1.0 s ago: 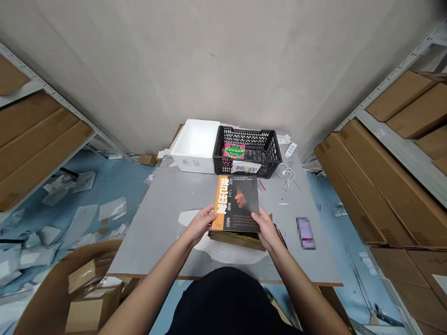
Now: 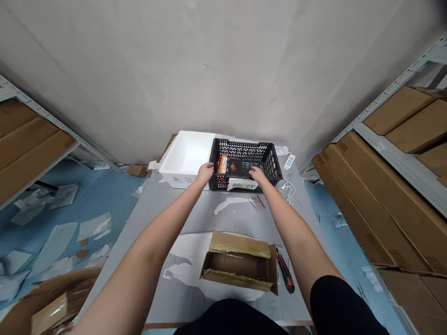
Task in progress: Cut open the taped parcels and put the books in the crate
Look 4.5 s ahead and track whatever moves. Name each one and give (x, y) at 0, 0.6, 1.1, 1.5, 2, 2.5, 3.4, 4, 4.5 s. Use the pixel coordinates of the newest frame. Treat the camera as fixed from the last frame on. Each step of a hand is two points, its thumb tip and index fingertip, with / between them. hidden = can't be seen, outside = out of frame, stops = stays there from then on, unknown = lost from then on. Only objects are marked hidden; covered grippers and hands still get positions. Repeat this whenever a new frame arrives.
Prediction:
open empty cardboard box: (240, 262) (240, 262) (243, 269) (244, 285) outside outside outside stops
left hand: (216, 168)/(215, 164) (211, 239)/(208, 229) (215, 274)/(215, 263) (218, 296)/(218, 276) outside outside outside outside outside
right hand: (248, 171)/(248, 167) (279, 248)/(280, 236) (274, 281)/(269, 270) (288, 330)/(282, 312) outside outside unknown

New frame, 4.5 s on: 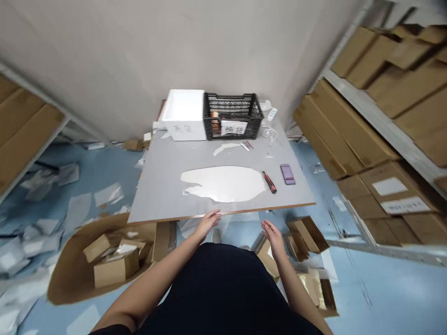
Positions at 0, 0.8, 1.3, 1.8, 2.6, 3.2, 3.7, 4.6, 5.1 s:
yellow-taped parcel with wide white label: (116, 267) (116, 267) (116, 267) (116, 267) (116, 267) (117, 268) (109, 267) (76, 262) (140, 200)
left hand: (220, 214)/(220, 211) (146, 309)/(149, 301) outside outside (64, 286)/(70, 283) (92, 269)/(98, 270) (75, 281)/(80, 281) outside (91, 222)/(94, 216)
right hand: (266, 225)/(263, 221) (182, 238)/(182, 236) (122, 301)/(129, 292) (77, 327)/(95, 313) (108, 265)/(112, 265) (125, 259)/(129, 258) unknown

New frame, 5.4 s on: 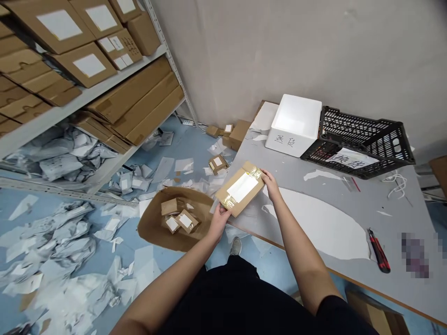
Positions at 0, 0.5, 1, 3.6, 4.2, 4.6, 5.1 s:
yellow-taped parcel with narrow white label: (186, 221) (186, 221) (186, 221) (184, 237) (199, 255) (259, 235) (266, 193)
left hand: (232, 210)/(226, 200) (240, 207)/(231, 198) (203, 219)/(203, 212) (161, 237)/(162, 236) (159, 260)/(164, 259) (232, 263)/(233, 255) (268, 217)/(264, 208)
right hand: (262, 176)/(260, 171) (256, 170)/(256, 165) (249, 188)/(251, 181) unknown

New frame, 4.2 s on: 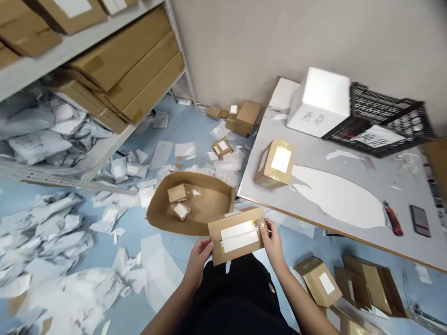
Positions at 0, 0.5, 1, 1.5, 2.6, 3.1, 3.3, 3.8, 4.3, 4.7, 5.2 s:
yellow-taped parcel with narrow white label: (237, 235) (309, 213) (305, 170) stops
taped parcel with blue-marked label: (177, 194) (177, 194) (177, 194) (177, 194) (177, 194) (179, 193) (186, 195) (194, 198) (204, 204) (218, 204) (244, 205)
left hand: (213, 242)/(213, 241) (304, 235)/(295, 229) (320, 191)/(307, 184) (246, 202)/(244, 200) (162, 200)/(162, 199) unknown
right hand: (262, 226)/(263, 219) (332, 197)/(326, 190) (312, 155)/(305, 150) (293, 160)/(284, 154) unknown

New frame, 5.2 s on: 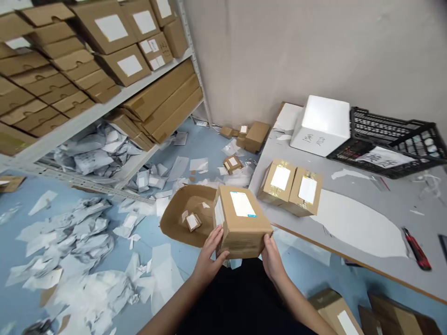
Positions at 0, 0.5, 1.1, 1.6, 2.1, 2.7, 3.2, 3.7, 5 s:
taped parcel with blue-marked label: (242, 221) (285, 263) (370, 262) (352, 213) (331, 210) (335, 209) (335, 209) (335, 210) (379, 212)
left hand: (225, 251)/(223, 230) (261, 295)/(267, 265) (367, 270)/(354, 249) (352, 218)/(341, 208) (327, 226)/(319, 215) (342, 237)/(325, 231) (341, 230)/(326, 228) (351, 227)/(339, 222) (372, 194)/(366, 197)
right hand: (268, 235)/(263, 222) (323, 302)/(313, 277) (430, 303)/(402, 278) (397, 233)/(378, 221) unknown

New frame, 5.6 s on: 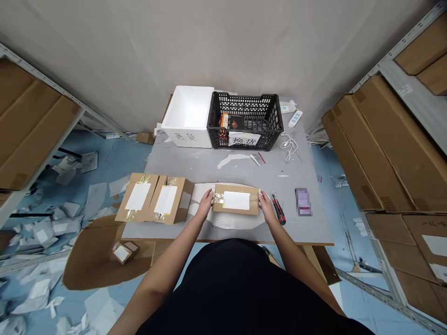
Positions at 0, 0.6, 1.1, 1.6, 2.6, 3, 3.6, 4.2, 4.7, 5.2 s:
red and black utility knife: (279, 209) (279, 209) (279, 209) (279, 209) (279, 209) (279, 209) (277, 205) (278, 205) (245, 204) (234, 204)
left hand: (214, 192)/(213, 189) (211, 197)/(215, 196) (213, 191)/(218, 193) (215, 190)/(218, 191) (211, 194)/(215, 193) (217, 209)/(215, 200) (220, 210)/(218, 204) stops
right hand: (260, 195)/(260, 191) (260, 201)/(258, 197) (263, 194)/(258, 192) (257, 194)/(255, 188) (262, 197)/(259, 194) (258, 209)/(259, 199) (275, 209)/(277, 204) (276, 212)/(277, 210) (250, 213)/(244, 200) (239, 209)/(228, 202)

